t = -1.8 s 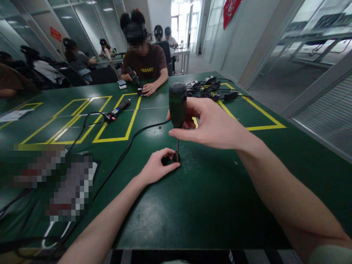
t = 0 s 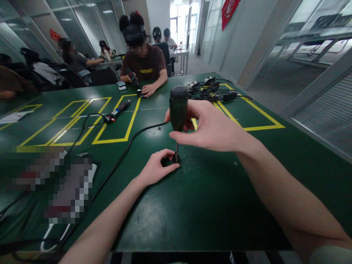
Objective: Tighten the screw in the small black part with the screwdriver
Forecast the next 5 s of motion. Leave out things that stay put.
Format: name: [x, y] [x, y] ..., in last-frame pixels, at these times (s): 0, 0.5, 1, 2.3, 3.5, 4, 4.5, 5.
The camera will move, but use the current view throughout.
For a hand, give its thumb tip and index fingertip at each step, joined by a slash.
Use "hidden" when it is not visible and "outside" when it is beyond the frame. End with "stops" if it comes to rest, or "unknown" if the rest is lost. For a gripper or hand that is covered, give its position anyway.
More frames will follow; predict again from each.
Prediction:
right hand: [172, 136]/[169, 128] [168, 138]/[168, 127] [166, 137]/[168, 128] [167, 136]/[166, 123] stops

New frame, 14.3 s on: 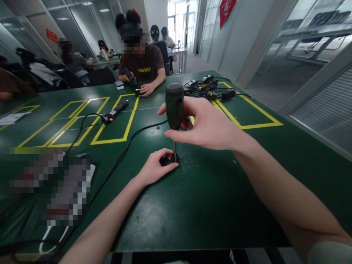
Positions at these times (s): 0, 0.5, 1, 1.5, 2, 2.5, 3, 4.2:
right hand: [168, 134]/[162, 122] [166, 136]/[161, 122] [164, 137]/[161, 122] [166, 136]/[162, 123] [164, 137]/[160, 121] [165, 138]/[162, 123] [165, 138]/[161, 122] [164, 141]/[163, 126]

